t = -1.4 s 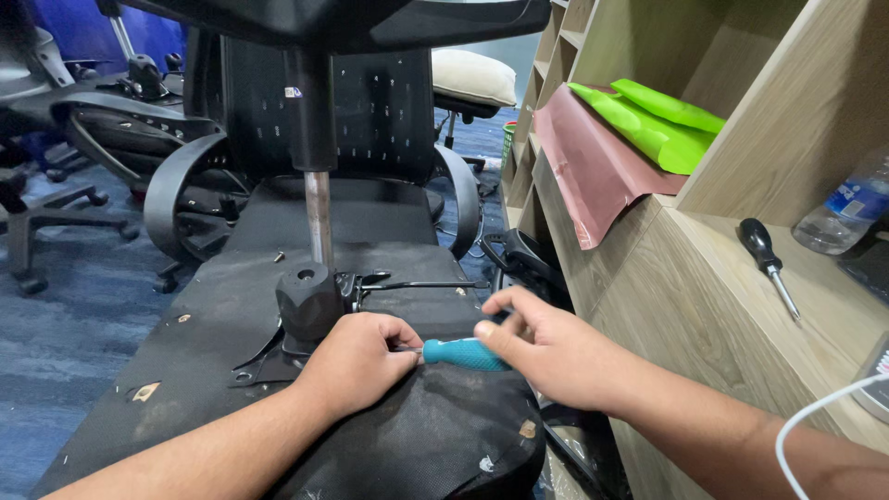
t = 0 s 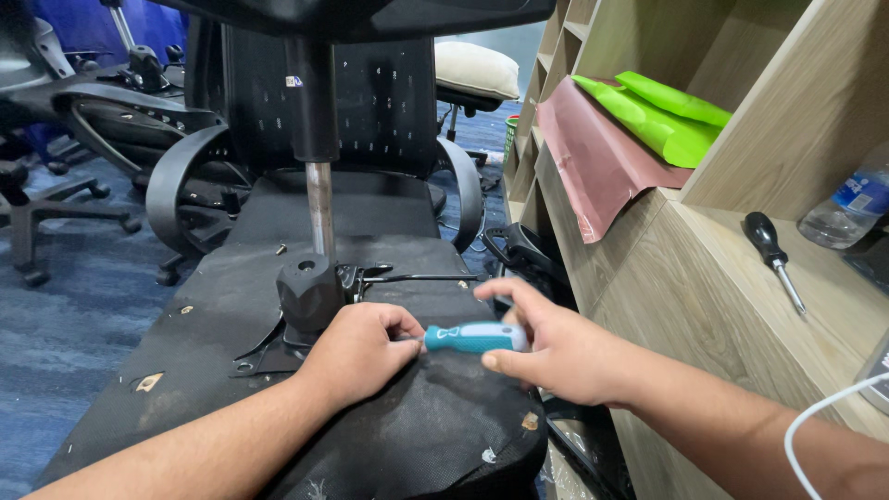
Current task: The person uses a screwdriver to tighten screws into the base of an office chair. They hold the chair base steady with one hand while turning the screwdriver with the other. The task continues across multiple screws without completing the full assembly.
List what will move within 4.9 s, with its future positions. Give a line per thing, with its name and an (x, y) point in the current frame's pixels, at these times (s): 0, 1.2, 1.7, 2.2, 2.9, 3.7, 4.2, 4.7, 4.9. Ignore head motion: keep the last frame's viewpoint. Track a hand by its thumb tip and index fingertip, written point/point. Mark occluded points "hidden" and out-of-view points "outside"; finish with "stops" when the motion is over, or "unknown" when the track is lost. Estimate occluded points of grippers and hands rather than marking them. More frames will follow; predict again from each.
right hand: (489, 367)/(478, 300) (493, 357)/(475, 343) (481, 342)/(473, 344) (497, 365)/(479, 328) (495, 331)/(502, 346) (490, 347)/(486, 319) (493, 344)/(491, 347) (509, 358)/(485, 318) (479, 352)/(475, 308)

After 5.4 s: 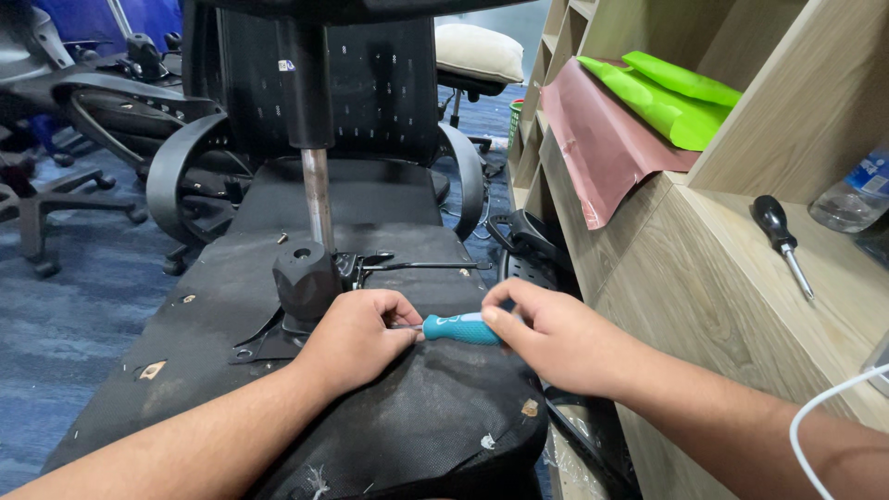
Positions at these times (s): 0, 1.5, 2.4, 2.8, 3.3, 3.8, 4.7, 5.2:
right hand: (492, 330)/(489, 324) (481, 365)/(475, 302) (484, 335)/(486, 305) (485, 346)/(482, 296) (492, 298)/(491, 320) (490, 304)/(477, 311) (492, 333)/(476, 313) (496, 339)/(481, 312)

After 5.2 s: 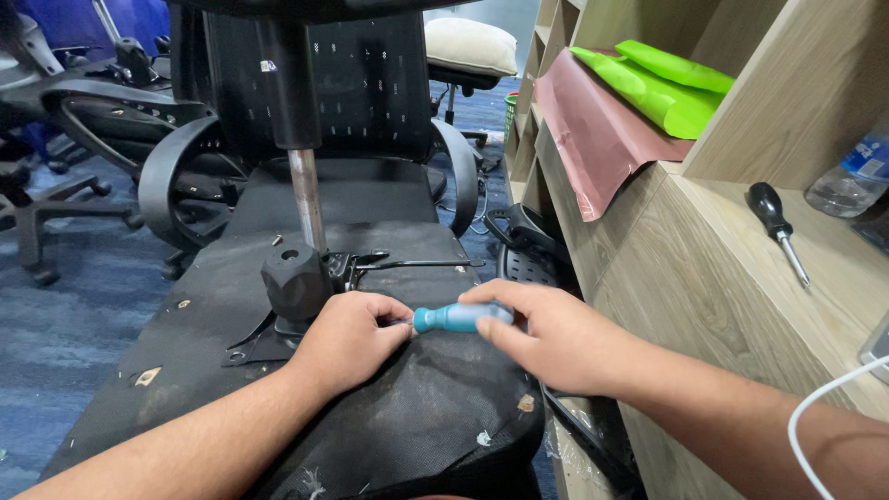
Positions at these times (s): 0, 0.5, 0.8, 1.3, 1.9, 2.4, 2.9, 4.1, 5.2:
teal-handled screwdriver: (424, 319) (423, 320) (423, 322) (439, 318) (263, 212) (134, 232) (185, 271) (173, 288) (176, 292)
left hand: (409, 333)/(412, 324) (410, 331)/(411, 322) (411, 333)/(412, 325) (441, 345)/(452, 290) (260, 206)/(249, 195) (136, 221)/(100, 211) (173, 261)/(95, 204) (138, 243)/(84, 239) (114, 239)/(92, 252)
right hand: (491, 336)/(476, 309) (493, 346)/(467, 306) (481, 319)/(478, 287) (491, 346)/(457, 331) (453, 412)/(429, 360) (447, 411)/(425, 378) (448, 416)/(428, 380) (268, 332)/(308, 262) (285, 333)/(307, 263)

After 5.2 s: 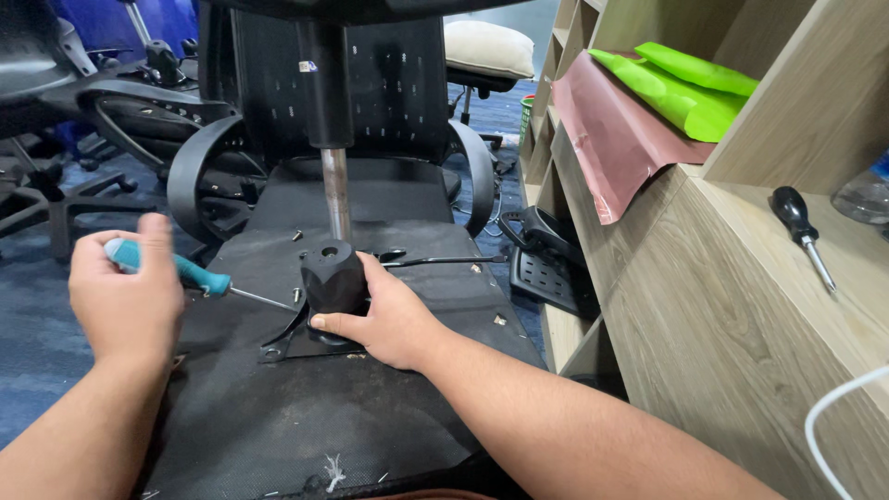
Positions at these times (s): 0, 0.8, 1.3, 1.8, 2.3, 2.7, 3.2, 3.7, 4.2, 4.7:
left hand: (156, 230)/(134, 243) (155, 240)/(142, 236) (154, 237)/(141, 241) (165, 231)/(139, 239) (183, 249)/(138, 248) (173, 235)/(135, 246) (176, 246)/(138, 255) (181, 246)/(141, 249) (183, 239)/(148, 244) (180, 252)/(135, 250)

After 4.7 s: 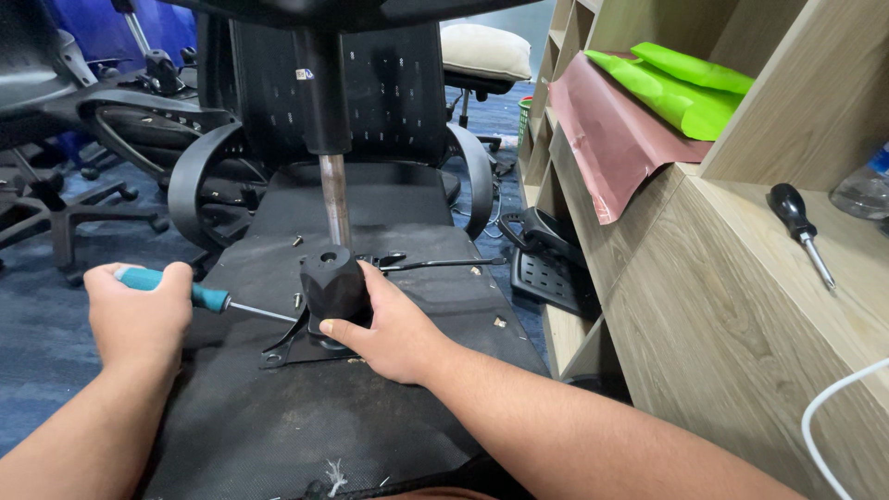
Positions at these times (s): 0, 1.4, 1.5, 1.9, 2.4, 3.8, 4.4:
left hand: (173, 263)/(128, 262) (165, 251)/(149, 264) (166, 255)/(144, 262) (131, 257)/(136, 248) (146, 264)/(135, 232) (153, 243)/(155, 246) (141, 258)/(137, 254)

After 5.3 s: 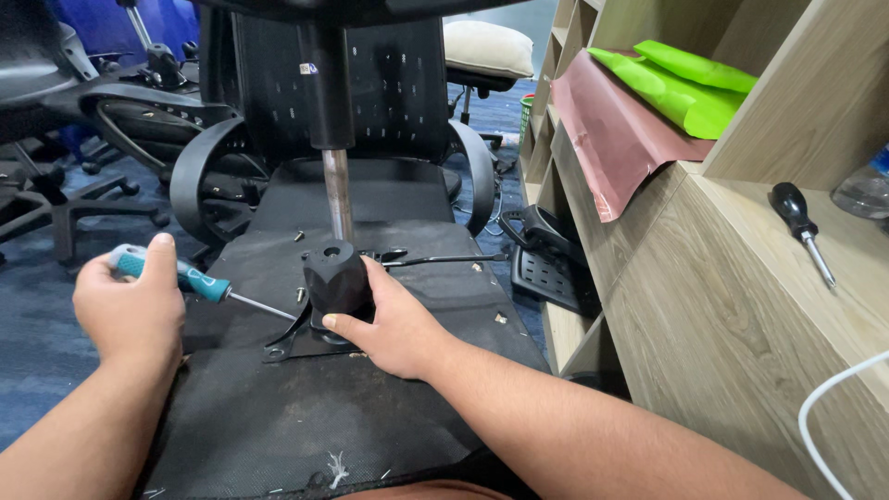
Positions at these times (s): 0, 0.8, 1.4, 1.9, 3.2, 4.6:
left hand: (164, 239)/(147, 259) (136, 246)/(132, 247) (169, 245)/(141, 254) (174, 251)/(137, 242) (140, 253)/(146, 239) (171, 269)/(153, 277)

